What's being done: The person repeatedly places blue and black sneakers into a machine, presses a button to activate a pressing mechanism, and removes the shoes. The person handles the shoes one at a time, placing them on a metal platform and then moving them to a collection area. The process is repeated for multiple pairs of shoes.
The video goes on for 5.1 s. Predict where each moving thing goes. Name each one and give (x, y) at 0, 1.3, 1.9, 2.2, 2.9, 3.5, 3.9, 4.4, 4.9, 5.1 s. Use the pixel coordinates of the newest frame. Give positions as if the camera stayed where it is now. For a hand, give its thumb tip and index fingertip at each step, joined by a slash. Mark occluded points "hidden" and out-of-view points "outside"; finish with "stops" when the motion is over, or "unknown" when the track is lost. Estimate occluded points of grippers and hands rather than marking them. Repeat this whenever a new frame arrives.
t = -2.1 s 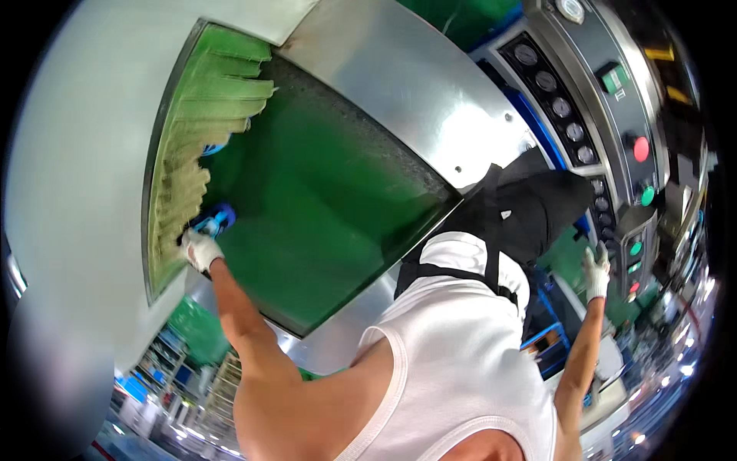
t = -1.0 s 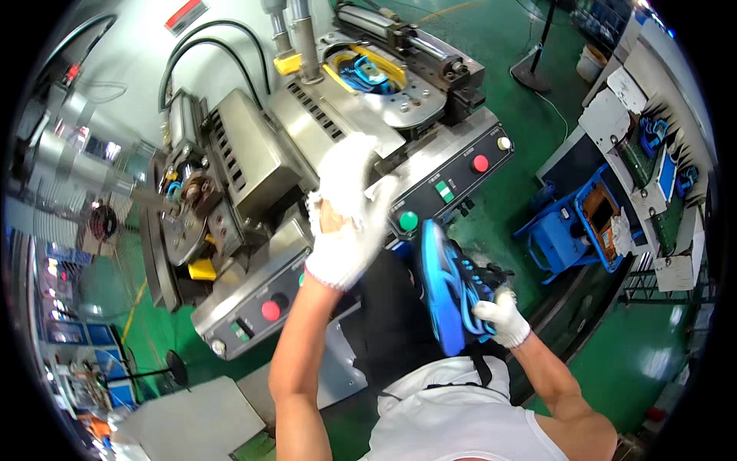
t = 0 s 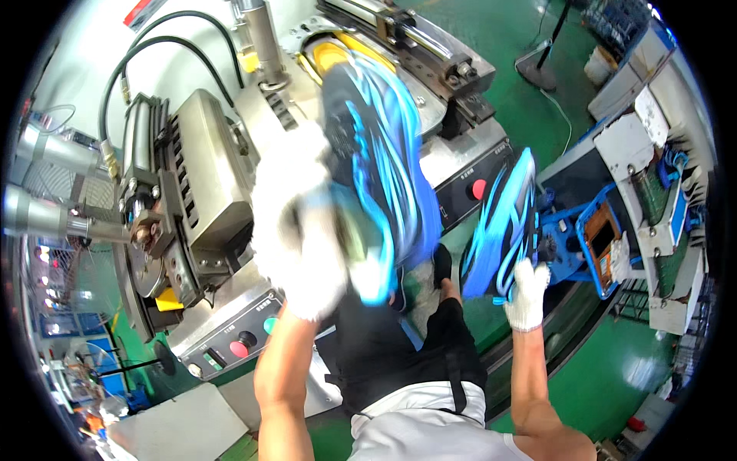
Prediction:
blue and black sneaker: (504, 230) (333, 44) stops
blue and black sneaker: (378, 179) (362, 360) (593, 327) hidden (633, 362) stops
blue and black sneaker: outside outside outside outside outside outside (301, 450) (328, 392) (397, 352) (415, 342)
blue and black sneaker: (128, 222) (128, 222) (128, 222) (128, 222) (128, 222) (128, 222) (128, 222) (128, 222) (175, 212) (173, 228)
left hand: (318, 184)/(314, 157) (360, 367)/(367, 356) (569, 384)/(596, 379) (540, 392)/(568, 386) (337, 386)/(334, 383) outside (298, 454)/(294, 455) (275, 395)/(253, 382) (186, 213)/(162, 213) (167, 210)/(147, 207)
right hand: (514, 263)/(520, 251) (357, 275)/(360, 226) (514, 368)/(568, 346) (664, 289)/(669, 290) (603, 262)/(611, 255) (491, 261)/(496, 237) (352, 371)/(337, 344) (330, 404)/(325, 374) (419, 388)/(412, 340) (438, 382)/(432, 341)

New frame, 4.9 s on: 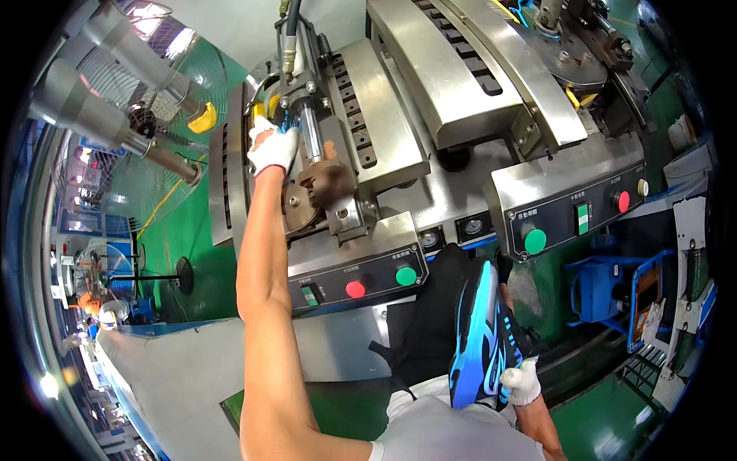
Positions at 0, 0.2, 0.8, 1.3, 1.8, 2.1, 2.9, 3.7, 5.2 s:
blue and black sneaker: (486, 337) (492, 332) (299, 219) (292, 125) (243, 105) stops
blue and black sneaker: (283, 121) (274, 138) (267, 359) (294, 353) (302, 356) (315, 358) (673, 327) hidden hidden
blue and black sneaker: hidden hidden hidden hidden hidden hidden hidden outside (316, 451)
left hand: (294, 126)/(262, 119) (273, 115)/(246, 107) (285, 365)/(263, 356) (323, 368)/(305, 358) (321, 358)/(298, 351) (309, 352)/(307, 347) (583, 428)/(623, 411) (399, 354)/(391, 341) (315, 452)/(316, 453)
right hand: (497, 377)/(500, 328) (502, 377)/(507, 335) (346, 216)/(347, 192) (287, 112)/(296, 104) (250, 232)/(253, 177) (389, 289)/(384, 254) (655, 332)/(659, 327) (662, 264)/(661, 271) (554, 268)/(553, 246)

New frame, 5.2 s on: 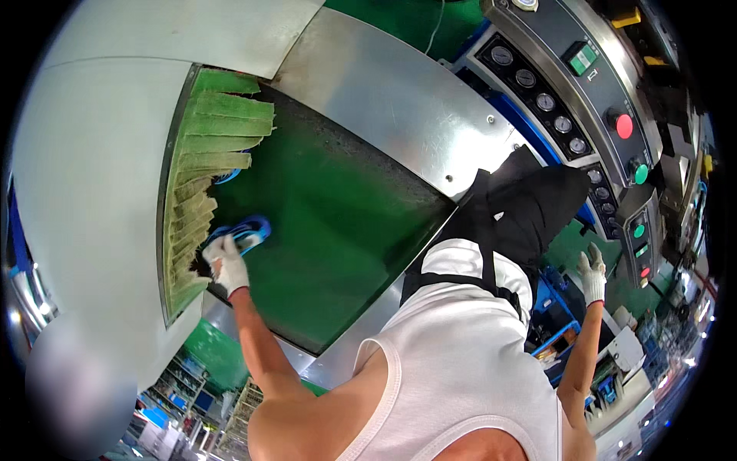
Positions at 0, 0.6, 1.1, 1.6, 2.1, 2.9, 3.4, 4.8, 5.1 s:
blue and black sneaker: hidden hidden hidden (679, 156) (690, 272) (603, 219) (603, 242) (584, 418) (615, 403)
blue and black sneaker: (238, 239) (582, 202) (632, 322) (590, 291) (655, 292) (687, 175) (708, 193) stops
left hand: (230, 238)/(226, 240) (470, 193)/(479, 180) (685, 249)/(701, 250) (695, 159)/(696, 155) (686, 250)/(693, 259) (548, 223)/(566, 229) (571, 241)/(575, 235) (548, 301)/(556, 294) (556, 250)/(563, 241)
right hand: (582, 255)/(590, 243) (471, 223)/(492, 184) (586, 312)/(586, 288) (558, 304)/(555, 293) (625, 298)/(626, 296) (685, 164)/(685, 172) (603, 199)/(634, 199) (547, 414)/(534, 418) (559, 384)/(554, 392)

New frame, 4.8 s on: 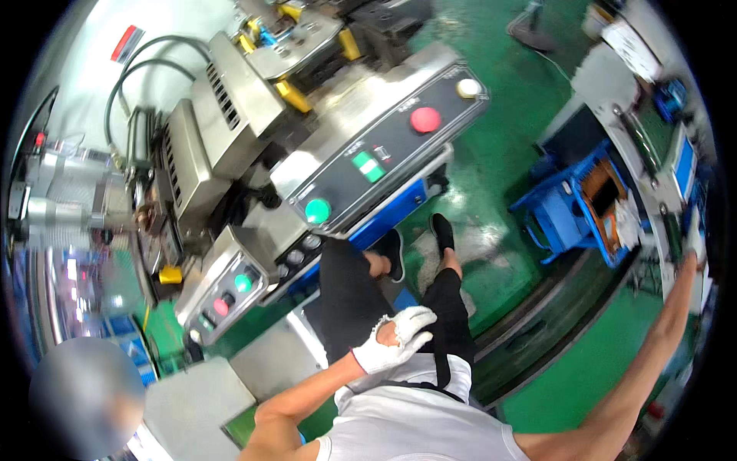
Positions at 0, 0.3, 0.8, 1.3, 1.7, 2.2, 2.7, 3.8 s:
blue and black sneaker: (694, 219) (626, 306) stops
blue and black sneaker: (130, 209) (130, 209) (130, 209) (130, 209) (130, 209) (130, 209) (167, 217) (244, 386)
blue and black sneaker: hidden (265, 438) (280, 432) (287, 427) (283, 416) (209, 354) (304, 310) (160, 236)
left hand: (428, 338)/(432, 319) (359, 332)/(355, 320) (291, 436)/(281, 437) (308, 428)/(295, 430) (310, 417)/(296, 419) (174, 273)/(156, 259) (164, 200)/(151, 202) (286, 391)/(272, 389)
right hand: (690, 210)/(692, 224) (650, 211)/(661, 213) (474, 253)/(480, 228) (371, 273)/(364, 246) (295, 409)/(272, 392) (303, 349)/(299, 321) (378, 346)/(375, 303) (184, 195)/(190, 184)

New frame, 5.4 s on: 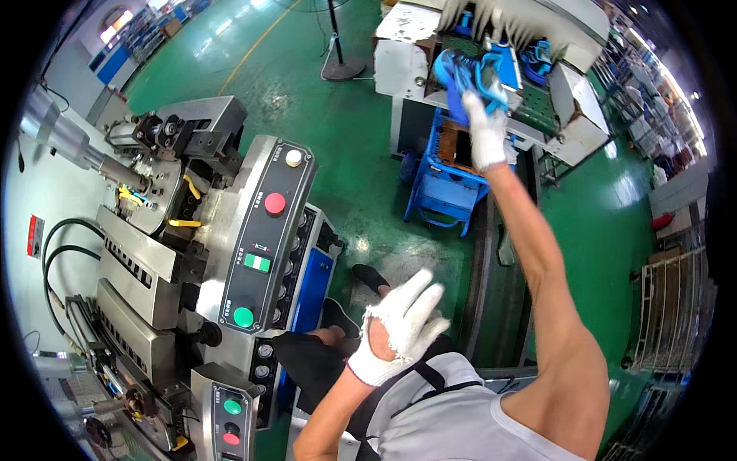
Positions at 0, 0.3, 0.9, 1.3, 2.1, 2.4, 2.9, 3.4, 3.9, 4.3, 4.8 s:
blue and black sneaker: (470, 83) (470, 44) (463, 32) stops
blue and black sneaker: (136, 196) (136, 196) (136, 196) (136, 196) (136, 196) (136, 196) (136, 196) (170, 205) (136, 203) (275, 388) (290, 396)
blue and black sneaker: outside outside outside outside outside outside (275, 435) (333, 272) (341, 258) (164, 204) (169, 201)
left hand: (440, 325)/(436, 288) (371, 359)/(356, 344) outside outside outside outside (252, 393)/(200, 380) (159, 196)/(143, 192) (111, 212)/(106, 199) (297, 399)/(289, 387) (325, 417)/(313, 402)
right hand: (469, 94)/(481, 90) (457, 50)/(461, 52) (365, 267)/(362, 240) (356, 213)/(340, 219) (312, 314)/(293, 302) outside (327, 383)/(314, 358) (393, 287)/(381, 277) (390, 263)/(387, 251) (173, 199)/(194, 172) (166, 207)/(174, 184)

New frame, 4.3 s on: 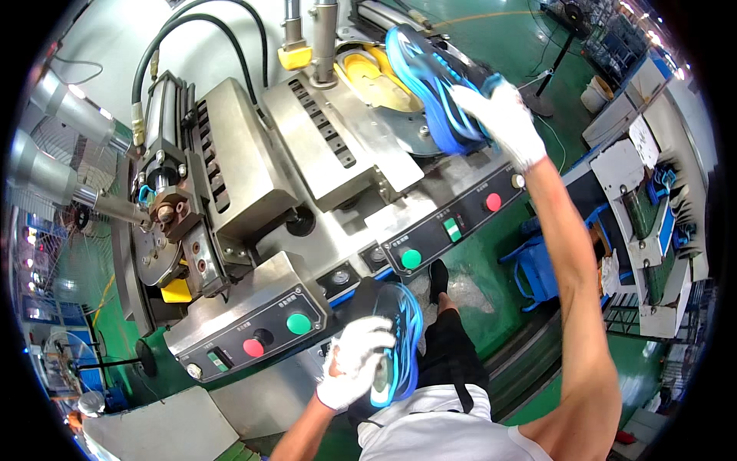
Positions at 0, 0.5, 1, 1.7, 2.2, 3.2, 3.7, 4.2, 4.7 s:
blue and black sneaker: (389, 340) (360, 343) (375, 363) (551, 352) (674, 283) hidden hidden hidden hidden
blue and black sneaker: (145, 196) (145, 196) (145, 196) (145, 196) (145, 196) (145, 196) (145, 196) (145, 196) (201, 205)
blue and black sneaker: (443, 90) (388, 80) (396, 59) stops
blue and black sneaker: hidden hidden hidden hidden hidden outside (287, 455) (324, 388) (392, 355)
left hand: (378, 357)/(391, 344) (368, 382)/(374, 363) (370, 366)/(372, 357) (556, 340)/(560, 332) (484, 373)/(500, 351) outside (314, 452)/(298, 454) (247, 355)/(217, 327) (202, 190)/(178, 183)
right hand: (453, 95)/(471, 92) (377, 82)/(396, 71) (385, 280)/(389, 229) (498, 369)/(545, 337) (664, 275)/(668, 284) (498, 274)/(506, 253) (342, 402)/(326, 376) (370, 395)/(366, 363) (428, 390)/(417, 339)

